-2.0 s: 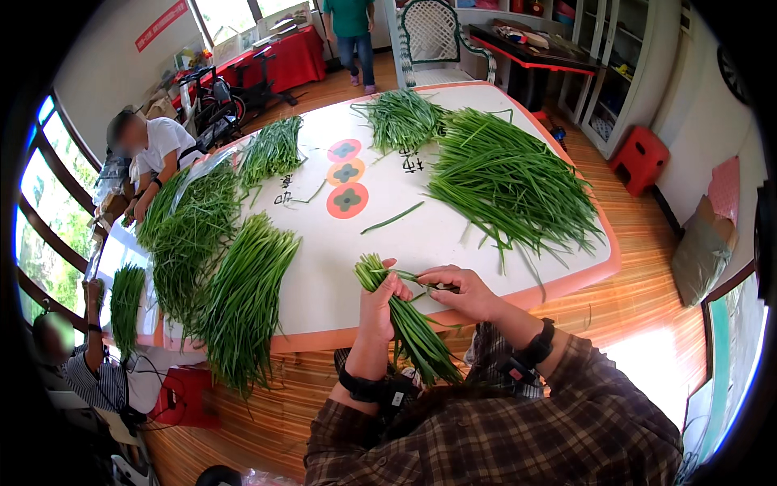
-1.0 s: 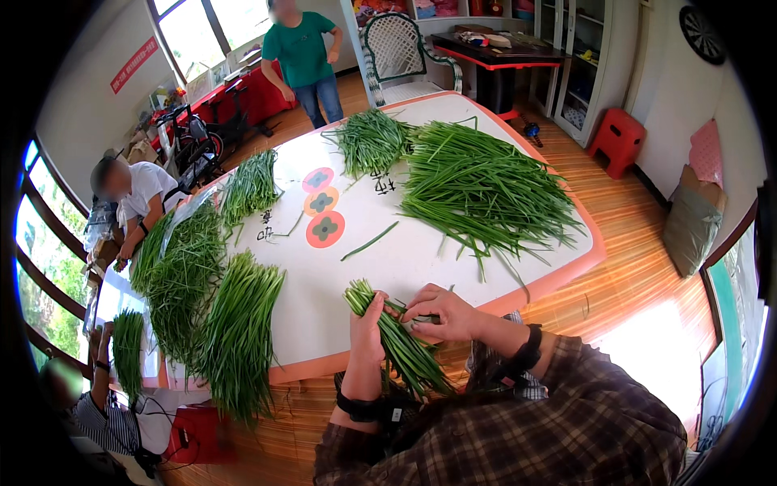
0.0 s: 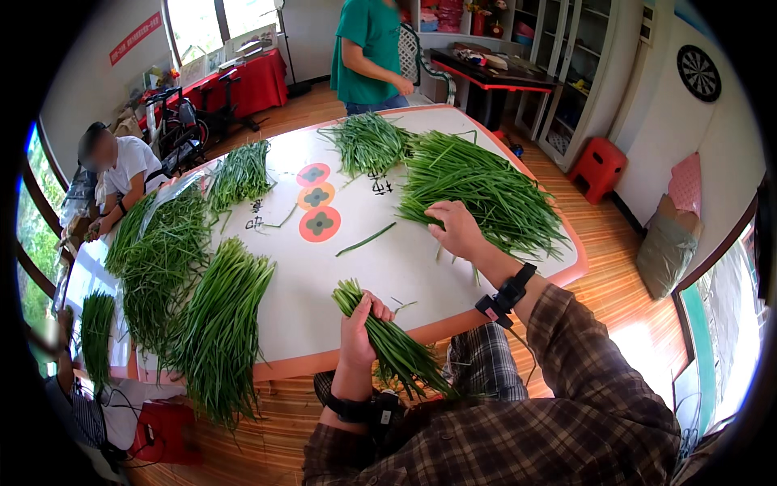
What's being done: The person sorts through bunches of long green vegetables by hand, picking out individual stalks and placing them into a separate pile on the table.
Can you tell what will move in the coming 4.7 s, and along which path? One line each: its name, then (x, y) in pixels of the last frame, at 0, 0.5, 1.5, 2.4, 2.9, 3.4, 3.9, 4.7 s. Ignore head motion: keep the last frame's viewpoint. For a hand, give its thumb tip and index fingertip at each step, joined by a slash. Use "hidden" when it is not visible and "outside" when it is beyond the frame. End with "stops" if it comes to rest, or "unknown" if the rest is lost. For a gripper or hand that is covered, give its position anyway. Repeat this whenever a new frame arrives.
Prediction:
thick bunch of garlic chives: (385, 337) (387, 335) (343, 347) (371, 341) (377, 336) (381, 338) (367, 348) (389, 331)
single garlic chive stalk: hidden (442, 247) (385, 300) hidden hidden hidden hidden hidden
single garlic chive stalk: hidden hidden hidden (403, 243) (390, 290) (395, 314) (394, 321) hidden
left hand: (366, 295)/(370, 303) (374, 292)/(374, 292) (262, 310)/(279, 306) (345, 279)/(349, 282) (356, 284)/(357, 283) (358, 283)/(360, 285) (331, 313)/(340, 319) (372, 285)/(370, 289)
right hand: (432, 229)/(429, 214) (435, 273)/(427, 250) (418, 295)/(411, 283) (397, 262)/(400, 237) (404, 321)/(394, 291) (408, 333)/(394, 313) (412, 325)/(403, 313) (424, 277)/(418, 255)

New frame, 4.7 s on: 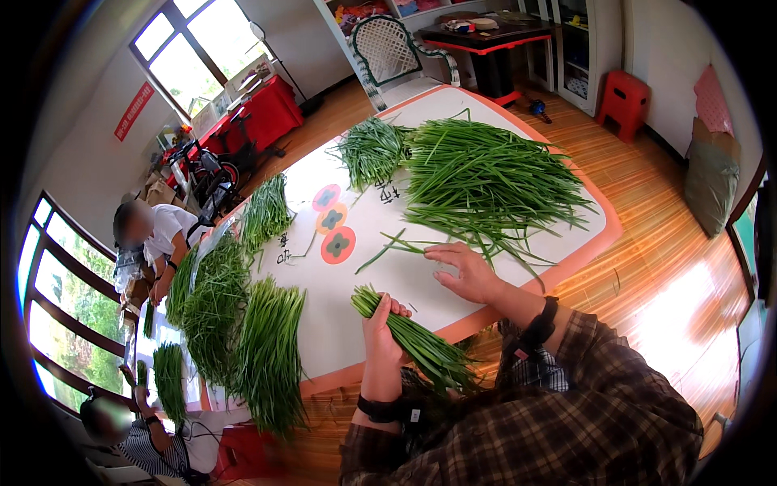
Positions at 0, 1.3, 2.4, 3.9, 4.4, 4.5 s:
thick bunch of garlic chives: (410, 337) (404, 340) (189, 401) (267, 340) hidden hidden
single garlic chive stalk: (427, 254) (426, 315) hidden hidden hidden hidden
left hand: (386, 297)/(387, 300) (380, 304)/(378, 302) (210, 343)/(206, 333) (254, 302)/(234, 296) (366, 292)/(365, 277) (384, 284)/(390, 274)
right hand: (439, 279)/(429, 258) (439, 289)/(429, 286) (444, 297)/(436, 294) stops

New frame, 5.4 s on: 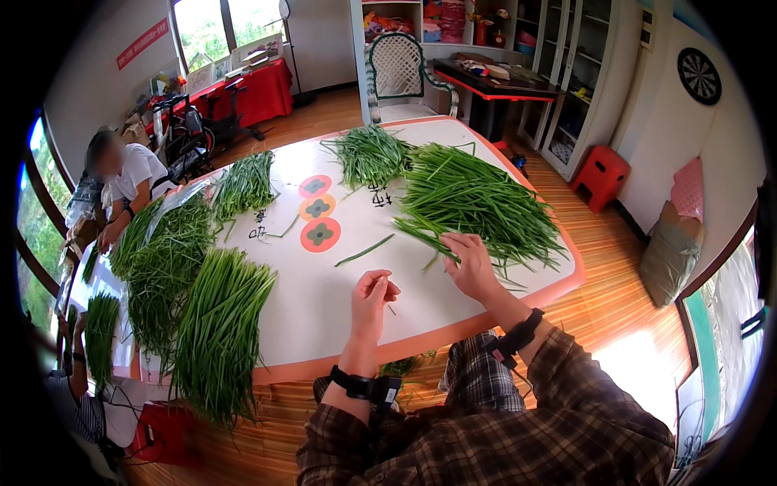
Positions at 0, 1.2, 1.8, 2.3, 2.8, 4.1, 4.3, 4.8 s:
single garlic chive stalk: hidden (437, 241) (406, 279) (410, 293) hidden hidden hidden hidden
left hand: (383, 278)/(389, 272) (374, 278)/(382, 284) (366, 271)/(368, 261) (368, 275)/(377, 276) (349, 273)/(362, 288) (361, 274)/(368, 281) (362, 273)/(370, 283) (371, 273)/(380, 268)
right hand: (448, 260)/(443, 239) (440, 253)/(436, 237) (413, 306)/(405, 283) (408, 315)/(401, 300) (446, 257)/(444, 239) (433, 289)/(418, 279) (439, 282)/(423, 273) (437, 294)/(419, 281)

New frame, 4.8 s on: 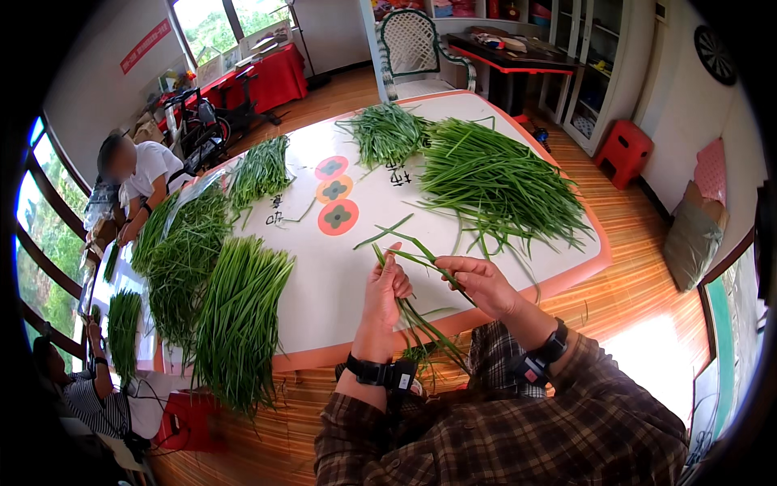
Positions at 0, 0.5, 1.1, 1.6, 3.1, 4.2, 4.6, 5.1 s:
leafy garlic chive stalk: (435, 266) (424, 279) (447, 265) (445, 293) hidden hidden hidden hidden
single garlic chive stalk: hidden hidden hidden hidden hidden (430, 241) (417, 265) (422, 263)
left hand: (390, 255)/(399, 249) (381, 257)/(390, 257) (382, 259)/(388, 258) (413, 266)/(422, 272) (378, 258)/(387, 268) (390, 257)/(395, 250) (395, 259)/(400, 260) (398, 260)/(403, 262)
right hand: (457, 277)/(439, 263) (454, 296)/(438, 282) (495, 255)/(491, 243) (446, 278)/(427, 251) (411, 315)/(408, 297) (440, 265)/(428, 245) (428, 289)/(416, 271) (430, 290)/(420, 270)

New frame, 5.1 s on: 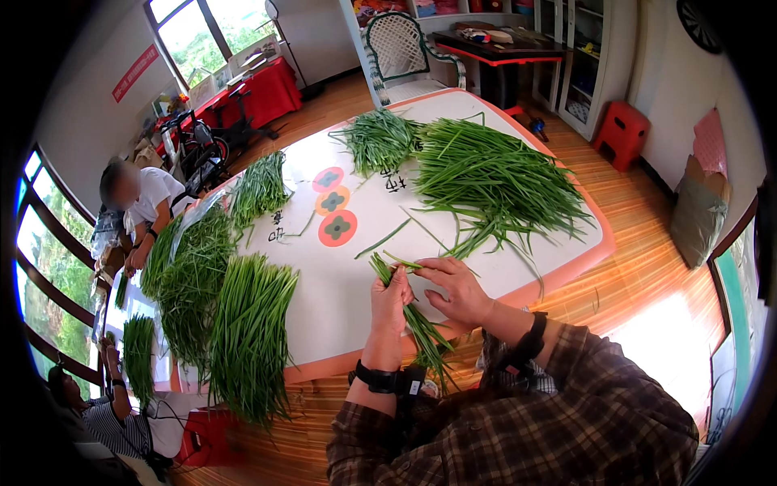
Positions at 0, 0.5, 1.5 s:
left hand: (398, 265)/(404, 268) (390, 266)/(398, 268) (382, 266)/(395, 261)

